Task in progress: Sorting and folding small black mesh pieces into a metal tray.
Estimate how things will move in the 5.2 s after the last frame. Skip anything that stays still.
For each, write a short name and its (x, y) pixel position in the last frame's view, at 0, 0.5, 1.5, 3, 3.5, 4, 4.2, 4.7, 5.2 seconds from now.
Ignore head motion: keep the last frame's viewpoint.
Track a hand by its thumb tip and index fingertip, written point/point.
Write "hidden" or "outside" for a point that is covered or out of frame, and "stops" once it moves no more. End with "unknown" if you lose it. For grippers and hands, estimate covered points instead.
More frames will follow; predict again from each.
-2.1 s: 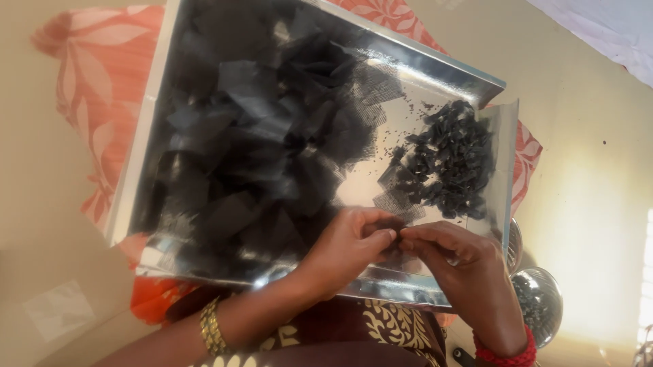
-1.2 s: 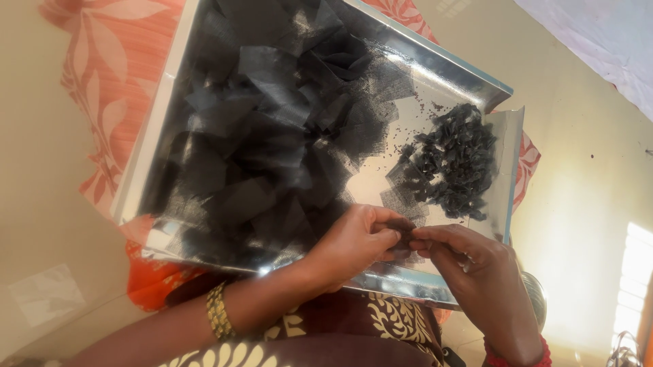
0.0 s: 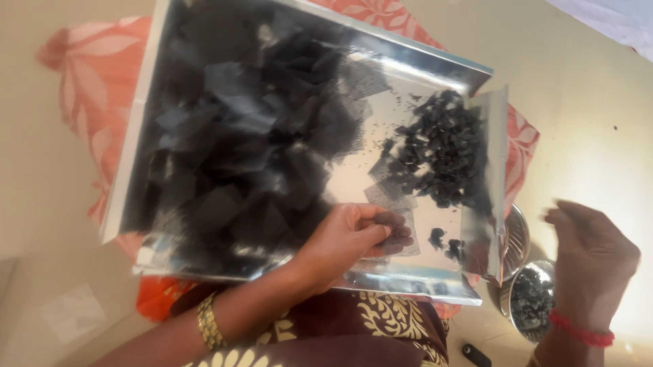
small black mesh piece: (394, 229) (398, 225) (389, 228) (414, 241) (416, 243) (420, 248) (413, 242) (423, 238) (419, 243)
left hand: (389, 230)/(405, 229) (390, 232)/(405, 227) (385, 226)/(388, 218) (406, 238)/(412, 234) (404, 239)/(407, 236) (407, 241)/(411, 236) (407, 239)/(412, 234) (411, 247)/(417, 236) (416, 252)/(419, 248)
right hand: (555, 219)/(555, 207) (413, 241)/(406, 228) (396, 248)/(394, 225) (420, 244)/(411, 236) (421, 244)/(409, 235) (418, 269)/(405, 220) (424, 261)/(420, 244) (431, 240)/(430, 233) (431, 273)/(421, 248)

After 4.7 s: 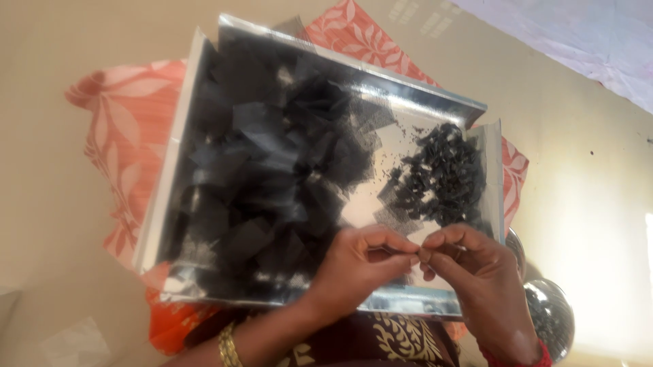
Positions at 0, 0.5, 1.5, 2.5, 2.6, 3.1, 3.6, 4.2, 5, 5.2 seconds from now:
small black mesh piece: (420, 254) (417, 259) (410, 258) (411, 261) (413, 263) (417, 276) (412, 272) (415, 270) (412, 270) (408, 259)
left hand: (410, 263)/(415, 253) (415, 267)/(418, 264) (414, 279)/(410, 265) (417, 286)/(413, 273) (420, 289)/(414, 277) (421, 288)/(419, 279) (414, 282)/(410, 271) (413, 277)/(412, 260) (408, 281)/(406, 276) (407, 271)/(410, 251)
right hand: (429, 256)/(427, 249) (431, 288)/(420, 264) (409, 298)/(410, 257) (408, 308)/(411, 256) (412, 304)/(415, 259) (424, 279)/(420, 247) (415, 296)/(399, 250) (421, 270)/(415, 235) (420, 276)/(410, 239) (447, 226)/(446, 194)

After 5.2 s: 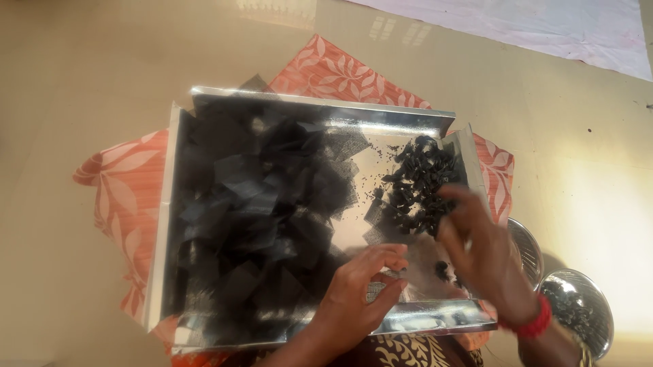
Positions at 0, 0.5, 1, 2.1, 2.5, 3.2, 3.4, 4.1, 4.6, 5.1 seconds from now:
small black mesh piece: (379, 215) (379, 215) (379, 222) (398, 260) (402, 261) (408, 267) (410, 266) (406, 269) (393, 265) (374, 259)
left hand: (402, 283)/(403, 264) (397, 288)/(400, 281) (390, 278)/(396, 269) (389, 265)/(391, 268) (392, 266)/(396, 256) (396, 262)/(406, 262) (395, 265)/(407, 267) (398, 268)/(410, 267) (394, 274)/(405, 268) (382, 270)/(397, 263)
right hand: (443, 231)/(438, 200) (390, 224)/(391, 207) (394, 225)/(395, 216) (412, 255)/(410, 251) (407, 265)/(398, 257) (501, 260)/(501, 254) (484, 270)/(487, 269) (505, 273)/(499, 266) (426, 285)/(412, 275) (410, 281)/(399, 268)

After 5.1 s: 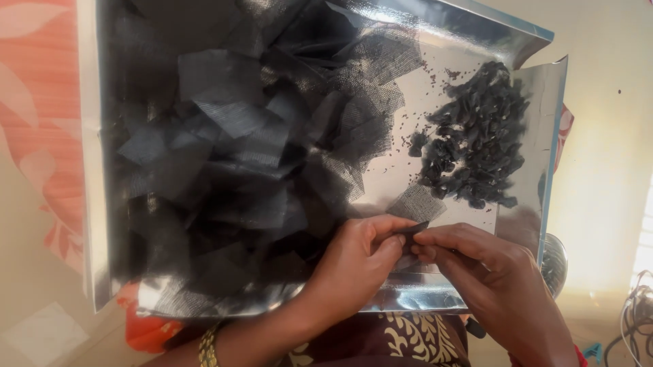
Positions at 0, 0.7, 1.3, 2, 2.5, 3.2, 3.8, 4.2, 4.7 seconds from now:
left hand: (405, 240)/(423, 231) (402, 244)/(419, 236) (392, 240)/(411, 231) (392, 233)/(406, 224) (395, 239)/(409, 230) (395, 241)/(410, 231) (400, 240)/(417, 234) (402, 243)/(416, 240) (400, 241)/(409, 238)
right hand: (436, 255)/(423, 235) (425, 260)/(422, 241) (551, 207)/(552, 209) (514, 222)/(504, 225) (440, 251)/(440, 243) (420, 255)/(417, 234) (429, 258)/(427, 232) (425, 255)/(416, 237) (424, 263)/(417, 234)

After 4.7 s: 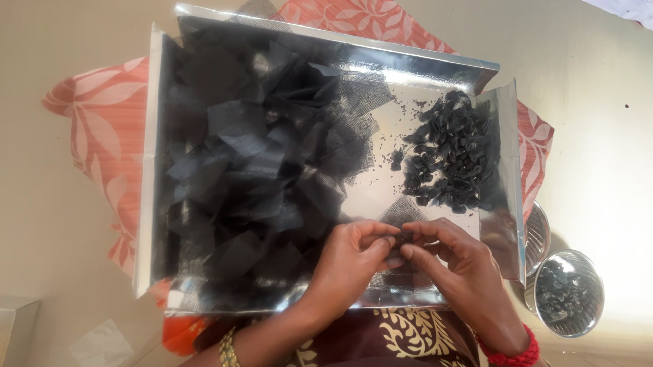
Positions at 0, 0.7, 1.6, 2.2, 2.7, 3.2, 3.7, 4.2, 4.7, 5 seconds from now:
small black mesh piece: (400, 241) (402, 243) (402, 256) (404, 253) (409, 252) (422, 249) (422, 255) (418, 251) (409, 251) (416, 249)
left hand: (390, 237)/(401, 237) (394, 243)/(407, 241) (399, 255)/(410, 250) (400, 251)/(405, 250) (405, 255)/(405, 249) (413, 260)/(422, 246) (417, 259)/(421, 242) (414, 252)/(418, 244) (417, 259)/(405, 253) (413, 259)/(412, 249)
right hand: (411, 253)/(404, 230) (415, 253)/(409, 236) (415, 266)/(409, 252) (416, 262)/(411, 251) (418, 257)/(411, 248) (429, 252)/(422, 239) (428, 255)/(418, 244) (427, 256)/(417, 242) (415, 259)/(406, 250) (426, 252)/(413, 242)

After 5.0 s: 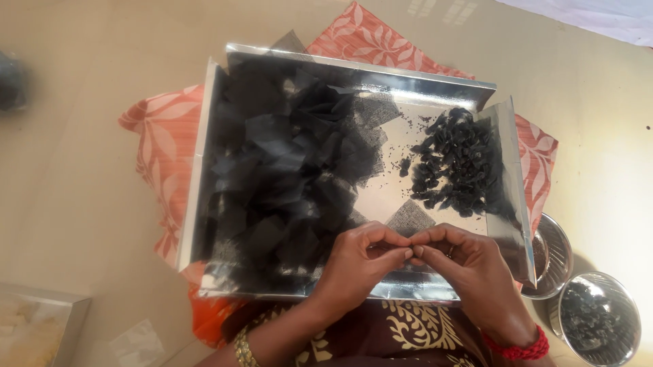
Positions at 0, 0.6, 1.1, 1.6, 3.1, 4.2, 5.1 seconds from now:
small black mesh piece: (412, 248) (409, 251) (413, 248) (412, 248) (419, 255) (428, 258) (425, 260)
left hand: (407, 254)/(408, 247) (400, 251)/(399, 246) (408, 259)/(412, 243) (407, 253)/(408, 246) (409, 264)/(416, 258) (425, 275)/(424, 271) (422, 277)/(420, 272)
right hand: (422, 251)/(411, 243) (410, 264)/(406, 242) (426, 248)/(416, 246) (421, 256)/(412, 250) (423, 275)/(422, 266) (429, 263)/(437, 275) (434, 286)/(432, 276)

